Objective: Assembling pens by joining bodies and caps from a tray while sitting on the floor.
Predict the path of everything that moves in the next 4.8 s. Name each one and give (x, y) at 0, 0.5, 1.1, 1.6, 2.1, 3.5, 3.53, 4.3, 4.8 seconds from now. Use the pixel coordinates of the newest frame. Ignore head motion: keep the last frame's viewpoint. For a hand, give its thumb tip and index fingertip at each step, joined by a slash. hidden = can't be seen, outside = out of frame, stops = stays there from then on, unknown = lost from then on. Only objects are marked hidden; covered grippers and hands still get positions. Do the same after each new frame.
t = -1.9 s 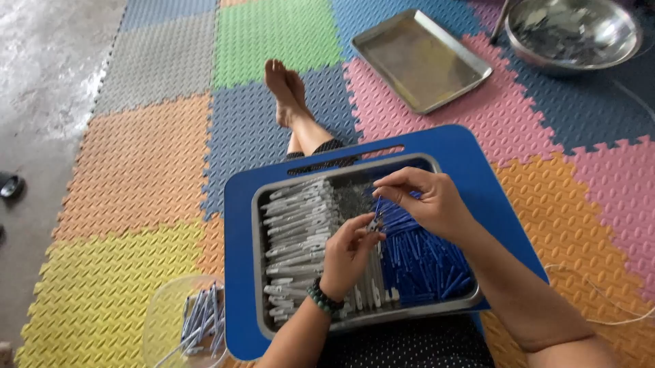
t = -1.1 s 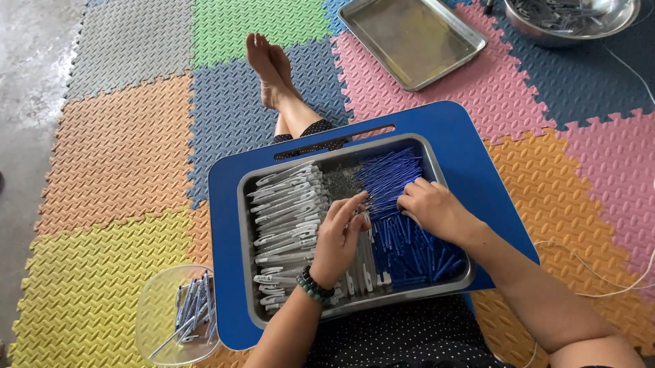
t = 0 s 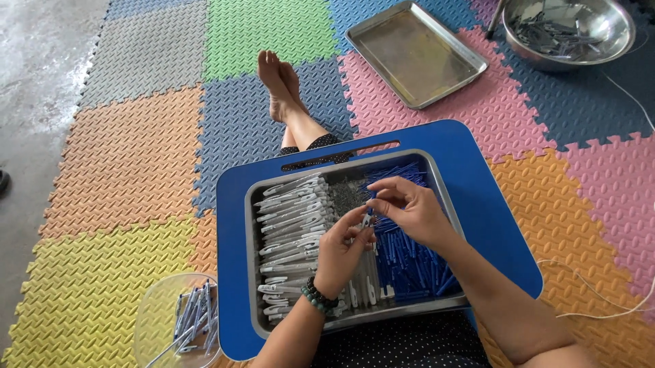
white pen body with clip: (365, 223) (371, 213) (377, 215) stops
blue pen plunger cap: (372, 200) (385, 181) (388, 190) (388, 188) (389, 193) (392, 193) (393, 193) hidden hidden
left hand: (367, 229)/(363, 206) (367, 231)/(370, 216) (369, 235)/(371, 224) stops
right hand: (373, 207)/(371, 190) (381, 194)/(385, 168) (392, 179)/(390, 179) (397, 178)/(390, 176) (397, 179)/(395, 182) (396, 179)/(395, 186) (397, 179)/(395, 185) (390, 186)/(388, 197) (390, 188)/(388, 198)

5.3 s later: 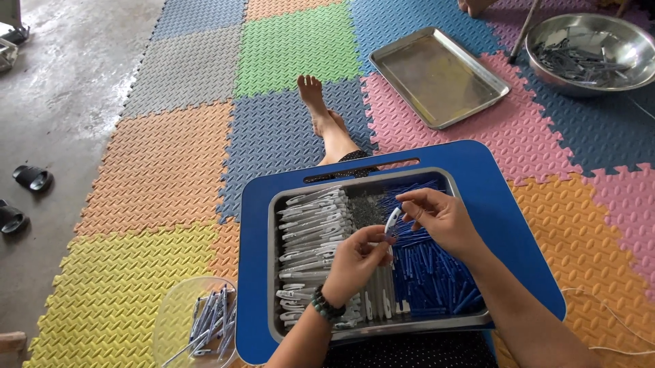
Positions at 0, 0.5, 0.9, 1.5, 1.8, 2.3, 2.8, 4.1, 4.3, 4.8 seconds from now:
white pen body with clip: (390, 226) (164, 292) (182, 315) (206, 345) stops
white pen body with clip: hidden hidden hidden hidden hidden (344, 238) (362, 234) (354, 219) (357, 219) (366, 222)
left hand: (385, 244)/(387, 228) (179, 310)/(168, 300) (208, 283)/(197, 271) (366, 258)/(358, 246) (374, 261)/(363, 251) (305, 236)/(305, 235) (322, 243)/(317, 242) (362, 235)/(362, 223) (362, 237)/(361, 220) (373, 237)/(365, 223)
right hand: (406, 206)/(400, 198) (407, 212)/(401, 203) (381, 229)/(382, 226) (380, 227)/(378, 224) (379, 225)/(377, 222) (382, 214)/(379, 211) (389, 235)/(376, 219) (387, 223)/(379, 201) (385, 231)/(381, 202) (384, 240)/(377, 220)

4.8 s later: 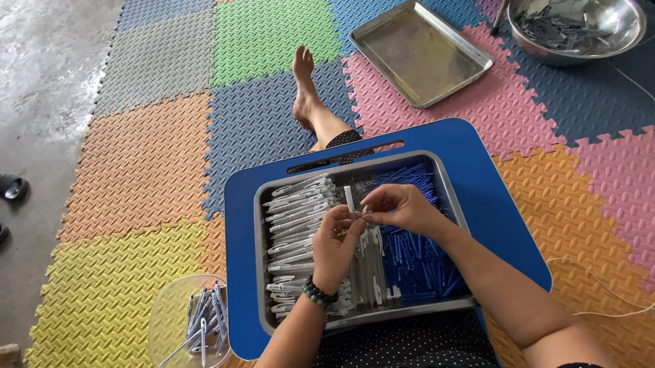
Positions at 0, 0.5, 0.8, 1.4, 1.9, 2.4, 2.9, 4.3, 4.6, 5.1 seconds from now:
white pen body with clip: (351, 206) (347, 206) (351, 207) (354, 207) (337, 204) (338, 204) (338, 202) (375, 212) stops
left hand: (359, 221)/(351, 208) (356, 220)/(347, 209) (360, 223)/(350, 211) (361, 223)/(355, 213) (348, 218)/(341, 208) (352, 219)/(338, 208) (354, 218)/(341, 207) (376, 229)/(377, 215) (376, 232)/(377, 216) (377, 235)/(380, 221)
right hand: (371, 223)/(363, 204) (370, 219)/(362, 207) (367, 218)/(358, 208) (369, 219)/(365, 208) (367, 223)/(361, 208) (367, 222)/(362, 211) (364, 229)/(361, 224) (383, 198)/(381, 187) (388, 199)/(385, 185) (387, 201)/(387, 193)

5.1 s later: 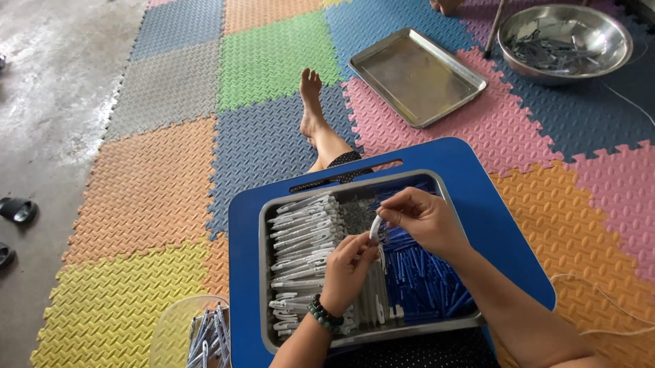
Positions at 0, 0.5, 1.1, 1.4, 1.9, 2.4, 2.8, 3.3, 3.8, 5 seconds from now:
white pen body with clip: (375, 231) (366, 230) (368, 229) (371, 231) (384, 240) (386, 240) (370, 236) (372, 241) (366, 240) (381, 245)
thin blue ink refill: hidden hidden (400, 210) (395, 209) (410, 200) hidden hidden hidden hidden hidden
blue pen plunger cap: hidden hidden hidden hidden hidden hidden hidden hidden (386, 236) (386, 217)
left hand: (375, 251)/(378, 237) (370, 248)/(366, 223) (367, 245)/(367, 222) (369, 247)/(370, 225) (380, 259)/(386, 236) (383, 259)/(388, 238) (375, 254)/(361, 213) (376, 259)/(369, 219) (372, 257)/(361, 217) (379, 265)/(383, 231)
right hand: (384, 217)/(384, 210) (413, 207)/(409, 203) (418, 207)/(415, 204) (415, 205)/(409, 205) (426, 199)/(411, 195) (411, 230)/(386, 217) (436, 261)/(427, 256) (425, 249)/(426, 245) (398, 249)/(387, 235) (389, 216)/(389, 206)

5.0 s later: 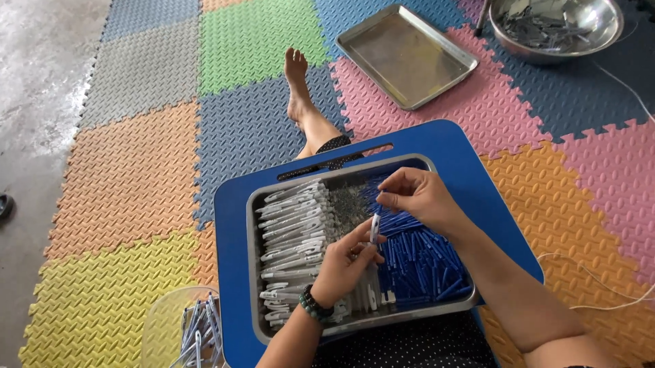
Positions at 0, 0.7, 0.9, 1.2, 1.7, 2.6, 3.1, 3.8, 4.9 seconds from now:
white pen body with clip: (374, 231) (370, 228) (371, 228) (370, 230) (186, 245) hidden hidden hidden hidden
white pen body with clip: hidden hidden hidden hidden hidden hidden hidden (365, 207) (354, 223)
left hand: (372, 251)/(376, 216) (367, 242)/(370, 219) (370, 247)/(373, 223) (371, 247)/(374, 224) (200, 263)/(183, 248) (352, 250)/(339, 230) (352, 253)/(339, 247) (362, 223)/(364, 205) (354, 228)/(351, 201)
right hand: (381, 202)/(381, 191) (371, 203)/(369, 207) (374, 208)/(378, 211) (373, 211)/(368, 213) (370, 223)/(371, 220) (371, 223)/(371, 220) (366, 218)/(358, 204) (374, 196)/(375, 187) (401, 201)/(400, 197)

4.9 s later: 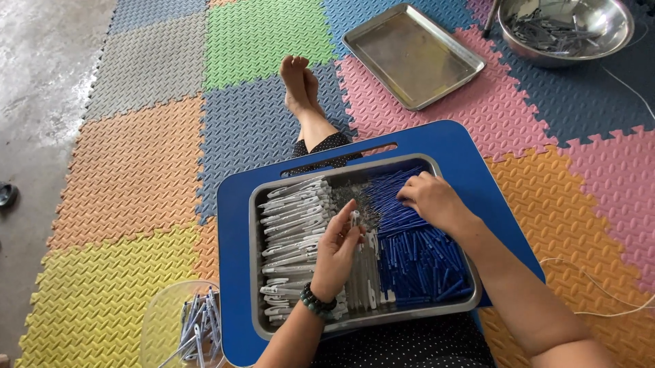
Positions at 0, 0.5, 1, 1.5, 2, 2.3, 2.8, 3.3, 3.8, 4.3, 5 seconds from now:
white pen body with clip: (356, 224) (359, 226) (363, 228) (366, 228) (377, 232) (373, 236) (362, 230) (358, 225) (368, 225) (377, 228) (378, 229)
blue pen plunger cap: hidden hidden hidden hidden hidden hidden hidden hidden hidden (393, 206) (381, 200)
left hand: (355, 230)/(353, 202) (360, 229)/(359, 209) (364, 232)/(363, 213) (366, 234)/(367, 213) (375, 242)/(378, 222) (373, 242)/(374, 214) (364, 236)/(346, 200) (356, 227)/(358, 207) (369, 242)/(367, 213) (374, 245)/(374, 219) (375, 247)/(376, 223)
right hand: (403, 203)/(402, 199) (406, 205)/(404, 199) (409, 202)/(408, 200) (397, 199)/(393, 201) (385, 204)/(380, 201) (413, 192)/(404, 185) (415, 215)/(427, 216) (423, 225)/(432, 220) (425, 222)/(431, 220) (401, 209)/(399, 209) (386, 189)/(384, 185)

